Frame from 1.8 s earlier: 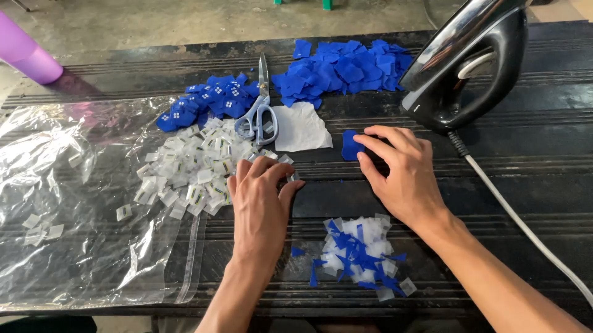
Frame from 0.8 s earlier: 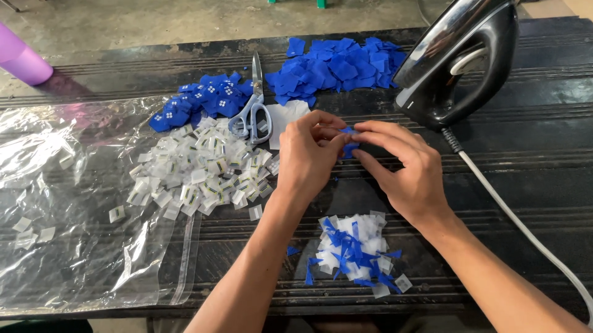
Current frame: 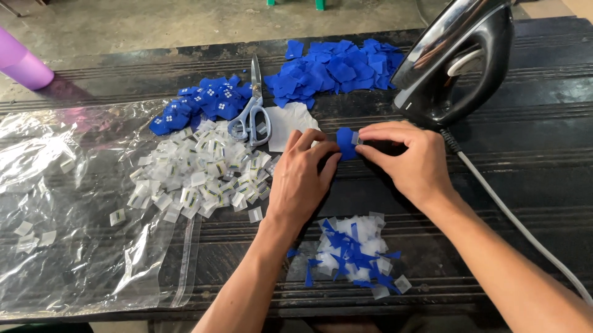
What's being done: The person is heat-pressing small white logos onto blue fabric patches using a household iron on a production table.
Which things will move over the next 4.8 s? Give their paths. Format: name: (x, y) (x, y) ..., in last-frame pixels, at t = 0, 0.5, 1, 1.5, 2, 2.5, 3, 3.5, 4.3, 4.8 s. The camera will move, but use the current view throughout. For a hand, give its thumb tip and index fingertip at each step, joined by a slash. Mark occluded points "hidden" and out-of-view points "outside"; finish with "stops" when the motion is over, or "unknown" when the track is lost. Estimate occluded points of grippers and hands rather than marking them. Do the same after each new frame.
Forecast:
small translucent logo transfer film: (357, 138) (345, 143) stops
left hand: (337, 155)/(336, 151) (340, 154)/(336, 151) (340, 155)/(337, 152) (340, 155)/(337, 151) (339, 157)/(339, 152) (340, 154)/(338, 152) (340, 157)/(338, 152) (340, 156)/(337, 152) (339, 153)/(337, 152) (301, 150)/(304, 139)
right hand: (358, 147)/(357, 136) (349, 149)/(345, 140) (347, 148)/(345, 141) (350, 149)/(348, 134) (348, 152)/(347, 134) (350, 149)/(351, 128) (347, 152)/(347, 132) (348, 152)/(349, 130) (349, 149)/(351, 127) (368, 126)/(365, 121)

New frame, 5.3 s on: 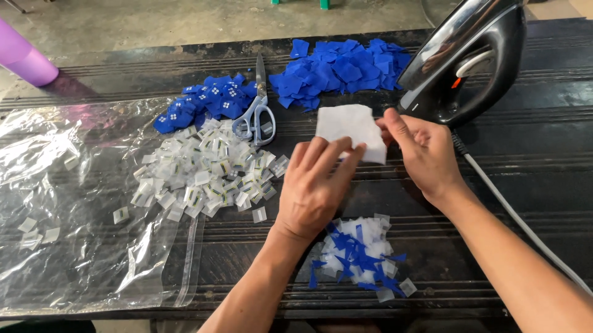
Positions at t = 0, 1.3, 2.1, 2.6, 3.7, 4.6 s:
black and chrome iron: (466, 65) (466, 65) (466, 65) (466, 65) (465, 77) (452, 153)
white pressing cloth: (351, 132) (352, 144) (352, 143) (357, 143) stops
left hand: (354, 158)/(363, 146) (357, 166)/(339, 140) stops
right hand: (387, 110)/(373, 130) (356, 153)/(362, 133) (358, 154)/(362, 132) (466, 84)/(525, 101) (479, 43)/(499, 59) (412, 123)/(462, 129)

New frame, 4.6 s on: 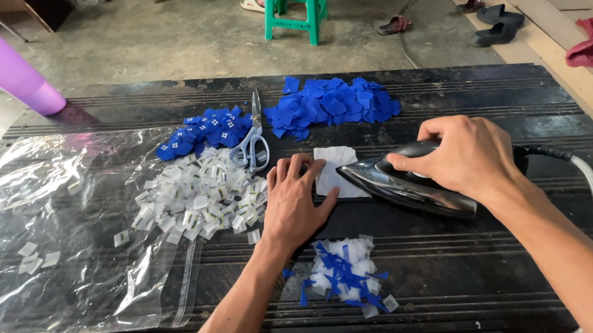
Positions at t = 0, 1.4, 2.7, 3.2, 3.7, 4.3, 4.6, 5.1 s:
black and chrome iron: (422, 180) (421, 177) (429, 95) (436, 98) stops
left hand: (337, 190)/(324, 165) (339, 188)/(325, 165) (337, 189)/(325, 166) (336, 189)/(322, 158) (333, 201)/(334, 180) (336, 199)/(335, 179) (341, 202)/(334, 170) (323, 183)/(323, 176)
right hand: (387, 155)/(429, 160) (381, 154)/(425, 160) (469, 79)/(465, 100) (480, 92)/(469, 109) (517, 129)/(509, 130) (372, 173)/(372, 158) (372, 172)/(364, 160) (375, 171)/(364, 163)

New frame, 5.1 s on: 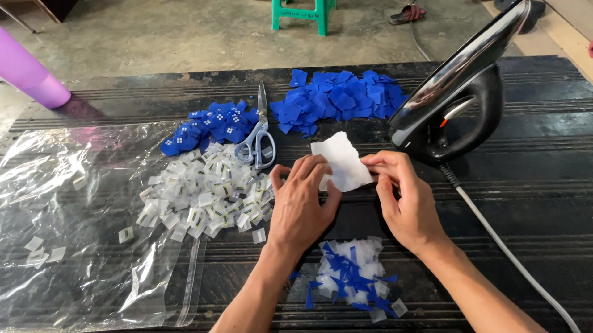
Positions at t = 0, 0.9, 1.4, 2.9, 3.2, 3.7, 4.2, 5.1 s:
white pressing cloth: (342, 163) (290, 153) stops
small translucent logo transfer film: hidden (348, 170) (348, 170) (347, 174) (347, 174) (349, 176) (348, 175) (361, 191)
left hand: (331, 184)/(331, 176) (297, 173)/(282, 159) (343, 188)/(335, 170) (342, 190)/(342, 187) (342, 190)/(342, 187) (344, 191)/(344, 187) (343, 192)/(342, 189) (343, 193)/(343, 166)
right hand: (386, 172)/(375, 163) (370, 182)/(352, 178) (352, 183)/(353, 163) (353, 177)/(355, 174) (352, 177)/(354, 172) (352, 181)/(354, 170) (351, 182)/(353, 170) (353, 192)/(361, 187)

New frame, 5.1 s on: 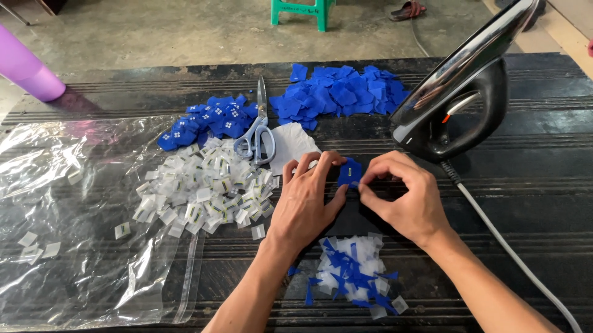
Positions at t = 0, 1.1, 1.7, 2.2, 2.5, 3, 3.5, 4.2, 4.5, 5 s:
blue fabric patch: (349, 173) (350, 174) (347, 172) (334, 156) (237, 97) hidden hidden hidden hidden hidden
small translucent logo transfer film: (362, 187) (367, 241) hidden hidden hidden hidden hidden hidden hidden hidden
left hand: (344, 188)/(344, 161) (339, 186)/(344, 152) (340, 187)/(337, 145) (326, 165)/(316, 132) (232, 104)/(229, 101) (277, 118)/(280, 121) (327, 157)/(331, 156) (319, 159)/(324, 156) (314, 163)/(319, 156) (309, 164)/(319, 151)
right hand: (354, 187)/(362, 182) (371, 237)/(364, 232) (352, 184)/(352, 169) (351, 182)/(354, 159) (351, 178)/(352, 163) (356, 175)/(352, 166) (344, 153)/(335, 143) (331, 137)/(330, 124) (318, 124)/(309, 115) (333, 133)/(327, 124)

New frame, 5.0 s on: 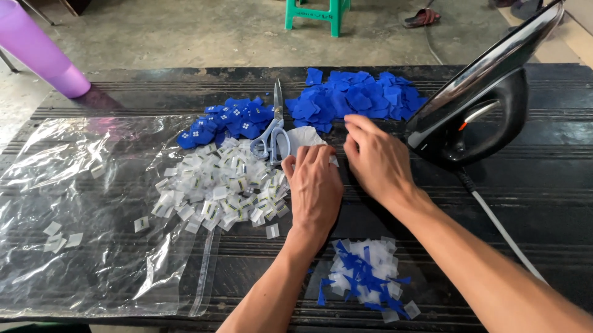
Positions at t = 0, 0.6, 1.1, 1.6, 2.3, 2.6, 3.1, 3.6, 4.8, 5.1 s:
left hand: (326, 167)/(335, 155) (340, 177)/(358, 176) (334, 173)/(354, 153) (337, 173)/(358, 158) (331, 169)/(349, 156) (290, 172)/(294, 162) (289, 197)/(282, 189) (286, 193)/(283, 189) (277, 186)/(277, 187) (271, 179)/(268, 180)
right hand: (349, 137)/(344, 128) (378, 166)/(371, 163) (364, 180)/(369, 168) (368, 181)/(370, 168) (372, 177)/(369, 167) (376, 173)/(370, 163) stops

